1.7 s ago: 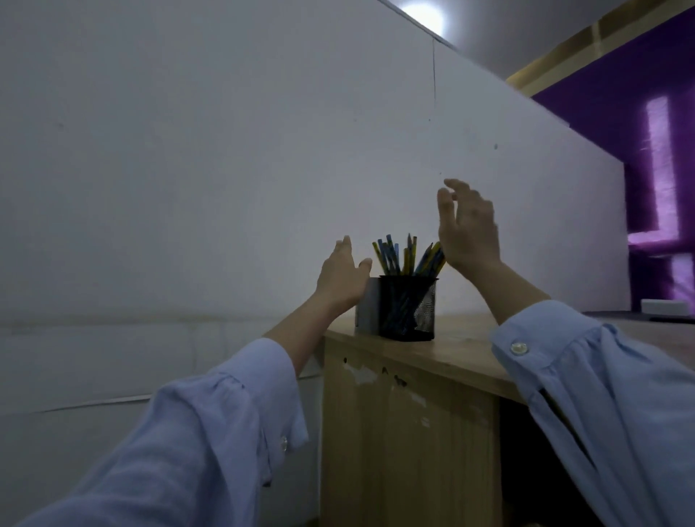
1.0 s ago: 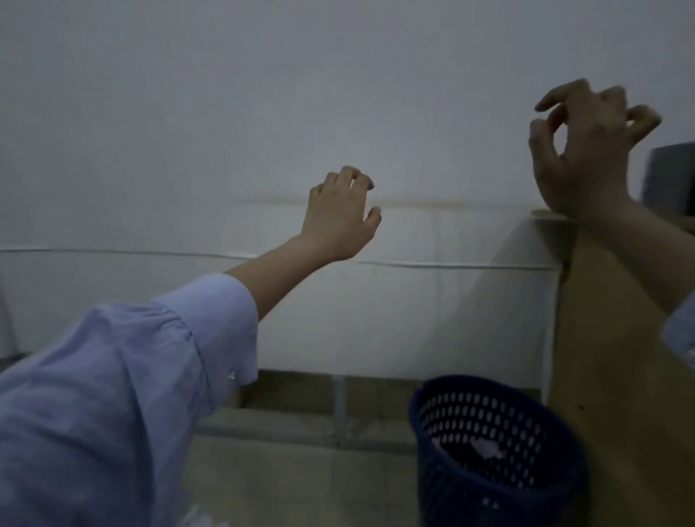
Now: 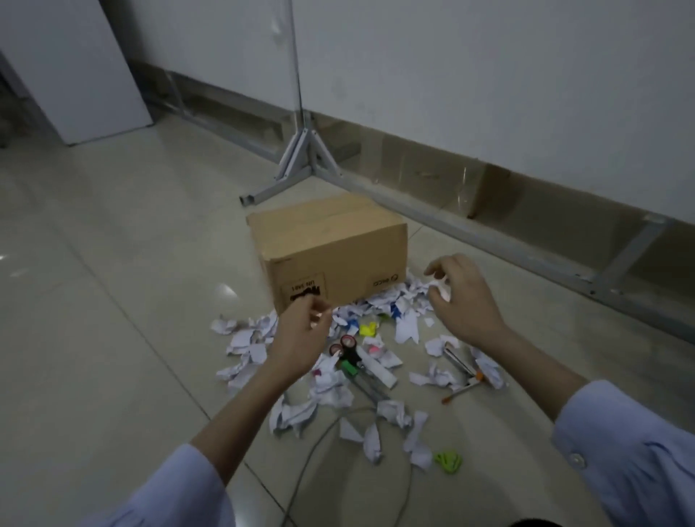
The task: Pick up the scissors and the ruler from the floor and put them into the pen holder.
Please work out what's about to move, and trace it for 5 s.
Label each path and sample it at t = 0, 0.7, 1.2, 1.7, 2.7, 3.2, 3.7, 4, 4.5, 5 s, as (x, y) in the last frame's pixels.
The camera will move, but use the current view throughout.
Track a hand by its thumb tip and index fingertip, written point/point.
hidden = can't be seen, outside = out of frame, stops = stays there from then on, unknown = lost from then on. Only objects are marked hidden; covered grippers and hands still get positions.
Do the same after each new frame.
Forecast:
black and red scissors with white ruler: (354, 356) (354, 356) (356, 348) (413, 334) (486, 334) (558, 288) (691, 227) outside outside hidden
orange and silver stapler: (464, 373) (464, 373) (464, 373) (464, 373) (471, 341) (524, 301) (644, 207) outside outside hidden
clear and green utility knife: (363, 381) (363, 381) (367, 387) (378, 375) (395, 339) (463, 307) (569, 230) (678, 188) outside hidden
left hand: (328, 306)/(329, 308) (330, 346)/(334, 350) (344, 364)/(349, 358) (361, 358)/(363, 359) (423, 335)/(411, 337) (495, 307)/(485, 302) (612, 194)/(614, 215) outside outside unknown
right hand: (433, 286)/(430, 276) (352, 365)/(364, 349) (363, 361)/(368, 360) (415, 341)/(412, 342) (470, 345)/(478, 353) (522, 296)/(526, 317) (625, 225)/(639, 241) outside outside unknown

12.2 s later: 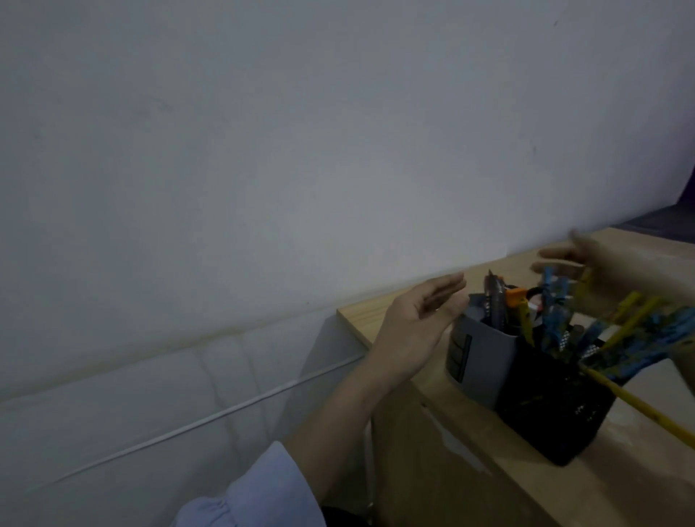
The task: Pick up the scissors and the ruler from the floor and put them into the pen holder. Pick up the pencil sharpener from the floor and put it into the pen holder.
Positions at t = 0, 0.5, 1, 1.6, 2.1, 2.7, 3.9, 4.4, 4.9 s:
left hand: (461, 296)/(463, 275) (278, 327)/(297, 327) outside outside unknown

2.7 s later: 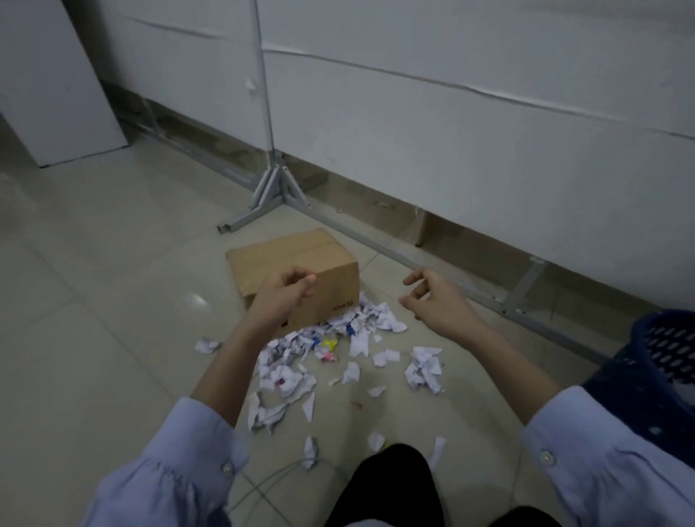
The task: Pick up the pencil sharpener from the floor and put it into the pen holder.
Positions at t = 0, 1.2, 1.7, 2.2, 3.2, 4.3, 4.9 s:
blue pencil sharpener: hidden (313, 328) (313, 328) (313, 328) (313, 328) (339, 327) (339, 327)
pink pencil sharpener: hidden hidden (279, 384) (285, 384) (296, 384) (275, 355) (281, 340)
left hand: (313, 274)/(318, 275) (300, 344)/(302, 337) (274, 340)/(274, 334) (279, 367)/(281, 374) (300, 387)/(296, 380) (286, 346)/(281, 355) (283, 335)/(282, 350)
right hand: (399, 293)/(404, 283) (335, 364)/(334, 346) (325, 363)/(321, 345) (324, 363)/(335, 353) (317, 348)/(318, 367) (345, 343)/(342, 336) (328, 339)/(339, 332)

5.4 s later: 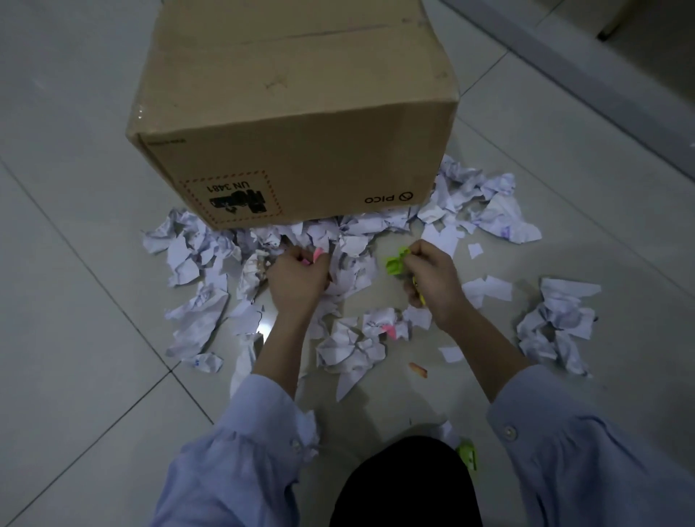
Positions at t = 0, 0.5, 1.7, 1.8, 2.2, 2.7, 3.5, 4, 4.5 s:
yellow pencil sharpener: (419, 293) (461, 282) hidden hidden hidden hidden (573, 344) outside outside
blue pencil sharpener: (436, 251) (463, 262) (435, 221) (443, 217) (440, 201) (481, 227) (592, 298) outside outside
green pencil sharpener: (399, 262) (453, 263) hidden hidden hidden (500, 285) outside hidden hidden
pink pencil sharpener: (314, 256) (327, 286) (342, 191) (347, 185) (358, 206) (354, 239) (346, 304) (381, 325) hidden
brown cardboard box: (295, 111) (295, 111) (278, 58) (290, 59) (302, 86) (295, 93) stops
left hand: (319, 252)/(318, 271) (352, 279)/(345, 284) (342, 180)/(351, 166) (348, 174)/(360, 164) (359, 195)/(362, 196) (333, 238)/(342, 216) (347, 262)/(375, 274) (369, 253)/(431, 284) (532, 451)/(525, 465)
right hand: (406, 262)/(414, 269) (453, 247)/(452, 251) (414, 222)/(425, 208) (434, 214)/(449, 204) (429, 206)/(448, 195) (458, 245)/(461, 256) (604, 297)/(556, 265) outside (677, 479)/(686, 519)

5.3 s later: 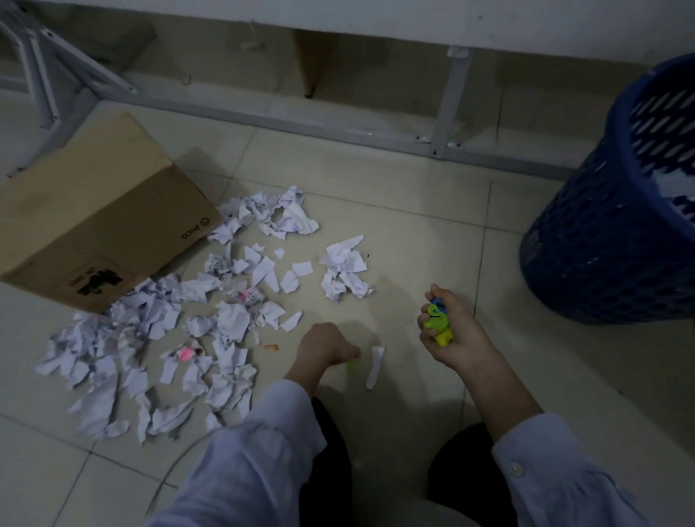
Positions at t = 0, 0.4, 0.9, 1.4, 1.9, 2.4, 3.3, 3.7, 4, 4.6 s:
yellow pencil sharpener: (443, 336) (473, 306) (686, 265) hidden hidden hidden hidden hidden hidden hidden
blue pencil sharpener: (439, 305) (475, 276) outside hidden hidden hidden hidden hidden hidden hidden
green pencil sharpener: (435, 318) (466, 288) (657, 225) hidden hidden hidden hidden hidden hidden hidden
pink pencil sharpener: hidden (382, 269) (524, 184) hidden hidden hidden hidden hidden hidden hidden
green pencil sharpener: (352, 362) (401, 259) (577, 181) hidden hidden hidden hidden hidden hidden hidden
left hand: (357, 351)/(337, 350) (397, 251)/(406, 262) (562, 143)/(617, 158) unknown
right hand: (426, 285)/(426, 298) (465, 251)/(461, 263) (667, 191)/(665, 190) unknown

